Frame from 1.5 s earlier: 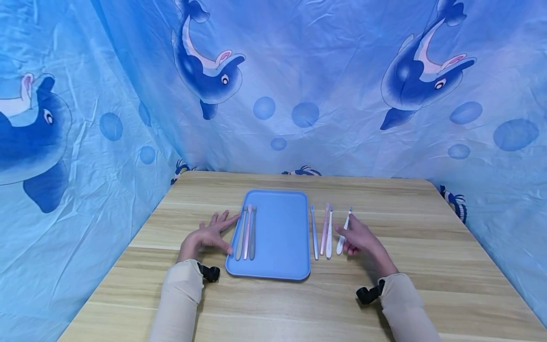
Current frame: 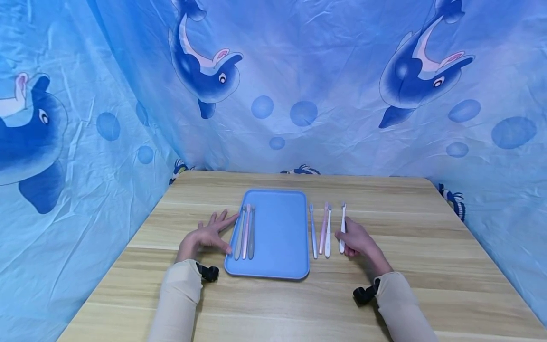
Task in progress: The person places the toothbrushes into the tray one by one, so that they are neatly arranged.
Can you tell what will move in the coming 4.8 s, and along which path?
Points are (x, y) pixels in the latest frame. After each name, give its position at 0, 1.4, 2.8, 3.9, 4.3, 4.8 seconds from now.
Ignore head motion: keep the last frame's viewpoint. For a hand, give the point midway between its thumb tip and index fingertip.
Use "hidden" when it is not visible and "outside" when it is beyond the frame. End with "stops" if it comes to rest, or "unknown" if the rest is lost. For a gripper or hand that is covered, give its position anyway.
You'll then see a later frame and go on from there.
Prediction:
white toothbrush: (343, 228) (343, 219) (329, 215) (312, 216) (304, 216) (298, 215)
right hand: (334, 234) (337, 214) (322, 211) (305, 211) (296, 210) (290, 211)

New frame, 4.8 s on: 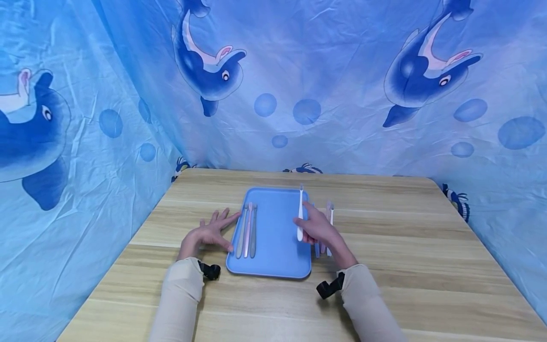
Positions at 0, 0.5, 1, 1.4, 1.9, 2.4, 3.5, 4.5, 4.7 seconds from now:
white toothbrush: (301, 215) (294, 214) (290, 215) (285, 216) (278, 218) (273, 220) (263, 228) stops
right hand: (293, 210) (287, 209) (282, 209) (278, 211) (270, 213) (264, 215) (254, 224) (250, 230) (249, 230)

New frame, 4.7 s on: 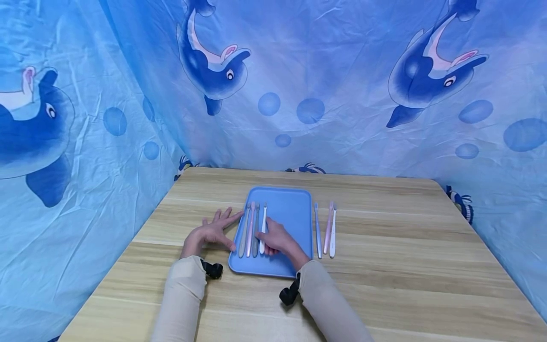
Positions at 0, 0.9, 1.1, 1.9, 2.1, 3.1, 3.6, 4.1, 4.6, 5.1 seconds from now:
right hand: (252, 230) (258, 224) (259, 223) (260, 213) (262, 212) (287, 208) (302, 207) (315, 209) (325, 212) (328, 226)

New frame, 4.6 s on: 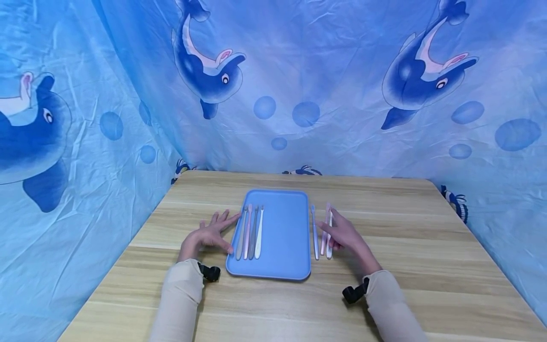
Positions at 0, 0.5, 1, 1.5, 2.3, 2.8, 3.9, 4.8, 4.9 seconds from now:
white toothbrush: (330, 234) (330, 234) (330, 234) (334, 240) (343, 238) (342, 237) (339, 229) (326, 236) (325, 237)
right hand: (322, 216) (325, 229) (328, 229) (330, 230) (331, 233) (332, 232) (333, 214) (321, 212) (319, 212)

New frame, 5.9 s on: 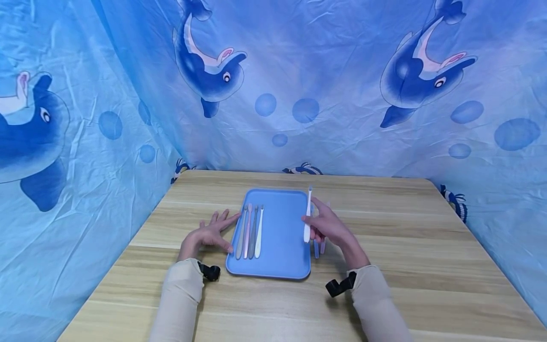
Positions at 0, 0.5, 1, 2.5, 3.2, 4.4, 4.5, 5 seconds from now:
white toothbrush: (308, 216) (301, 216) (292, 212) (271, 220) (268, 224) stops
right hand: (300, 207) (294, 205) (284, 203) (264, 212) (260, 217) (257, 221) stops

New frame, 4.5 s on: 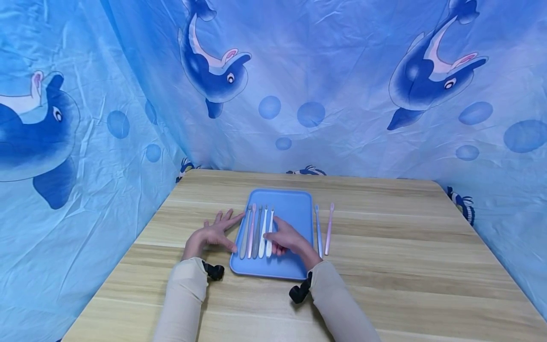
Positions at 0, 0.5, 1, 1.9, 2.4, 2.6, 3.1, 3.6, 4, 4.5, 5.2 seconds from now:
right hand: (262, 227) (261, 227) (261, 228) (263, 228) (266, 225) (268, 223) (275, 220) (284, 218) (295, 217) (307, 217) (323, 219)

